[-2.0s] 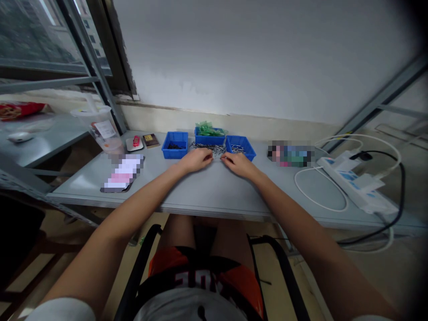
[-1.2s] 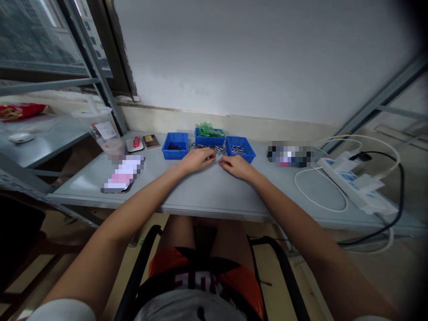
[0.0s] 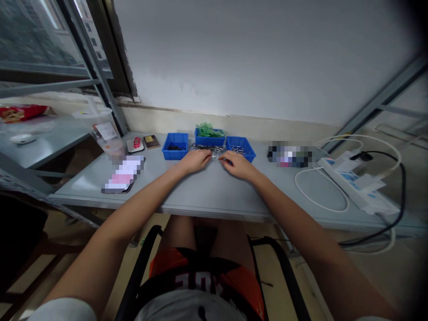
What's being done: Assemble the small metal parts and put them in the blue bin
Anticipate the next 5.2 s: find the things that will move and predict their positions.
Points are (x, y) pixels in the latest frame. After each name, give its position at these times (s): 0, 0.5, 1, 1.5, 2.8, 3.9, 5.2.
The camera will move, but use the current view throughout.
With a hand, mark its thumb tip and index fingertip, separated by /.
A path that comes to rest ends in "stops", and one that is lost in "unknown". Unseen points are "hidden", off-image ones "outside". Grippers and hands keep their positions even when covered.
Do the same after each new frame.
small metal bolt: (218, 158) (225, 154) (237, 147) hidden hidden hidden hidden
right hand: (224, 162)/(218, 162) (228, 155)/(225, 155) (238, 148)/(235, 146) (213, 167)/(212, 160) (212, 163)/(210, 159) (216, 164)/(212, 162) (220, 162)/(218, 164)

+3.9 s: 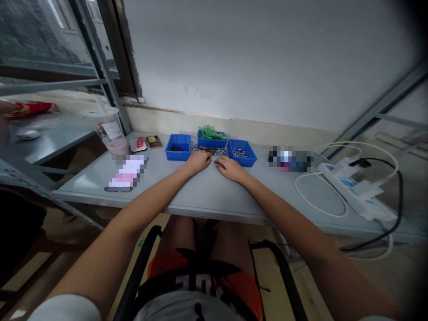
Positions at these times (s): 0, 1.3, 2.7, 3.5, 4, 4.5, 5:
left hand: (210, 159)/(209, 161) (213, 163)/(214, 164) (217, 163)/(218, 164) (216, 162)/(216, 163) stops
right hand: (217, 166)/(213, 163) (221, 165)/(219, 166) (225, 161)/(223, 162) stops

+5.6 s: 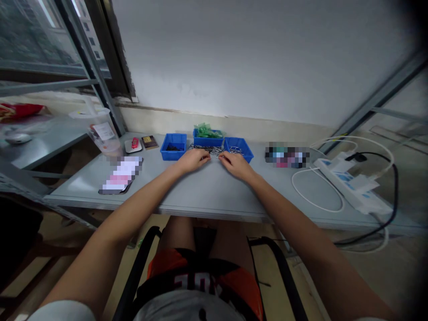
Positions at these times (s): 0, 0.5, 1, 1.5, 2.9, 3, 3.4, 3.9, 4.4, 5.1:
small metal bolt: (213, 158) (213, 159) (213, 158) (212, 157) (214, 155) (215, 155) (220, 154) (226, 153) (233, 146) hidden
right hand: (220, 159)/(217, 159) (219, 159)/(215, 158) (220, 159)/(216, 158) (221, 157)/(217, 157) (220, 159)/(217, 160) (220, 159)/(217, 160) (221, 158)/(219, 156) (228, 153)/(223, 154) (233, 150)/(229, 147) (224, 156)/(219, 155)

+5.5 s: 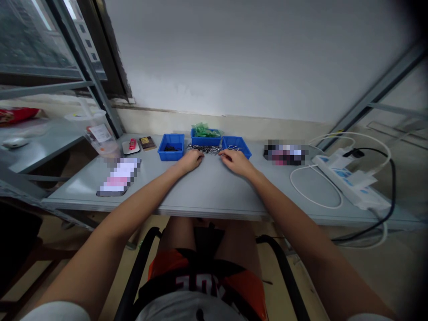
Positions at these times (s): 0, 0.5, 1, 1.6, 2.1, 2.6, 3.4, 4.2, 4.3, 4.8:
left hand: (200, 158)/(204, 158) (202, 158)/(201, 160) (198, 159)/(199, 163) (206, 158)/(208, 158) (209, 161)/(210, 160) (211, 159)/(211, 158) (213, 161)/(215, 162) (211, 162)/(210, 163) stops

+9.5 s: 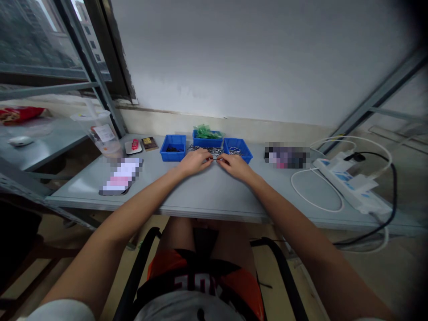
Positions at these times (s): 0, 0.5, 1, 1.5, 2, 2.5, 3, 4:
left hand: (211, 161)/(212, 161) (211, 161)/(212, 161) (211, 161)/(211, 161) (211, 161)/(211, 162) (211, 161)/(211, 161) (211, 160)/(211, 160) (195, 144)/(194, 145) (203, 162)/(202, 159)

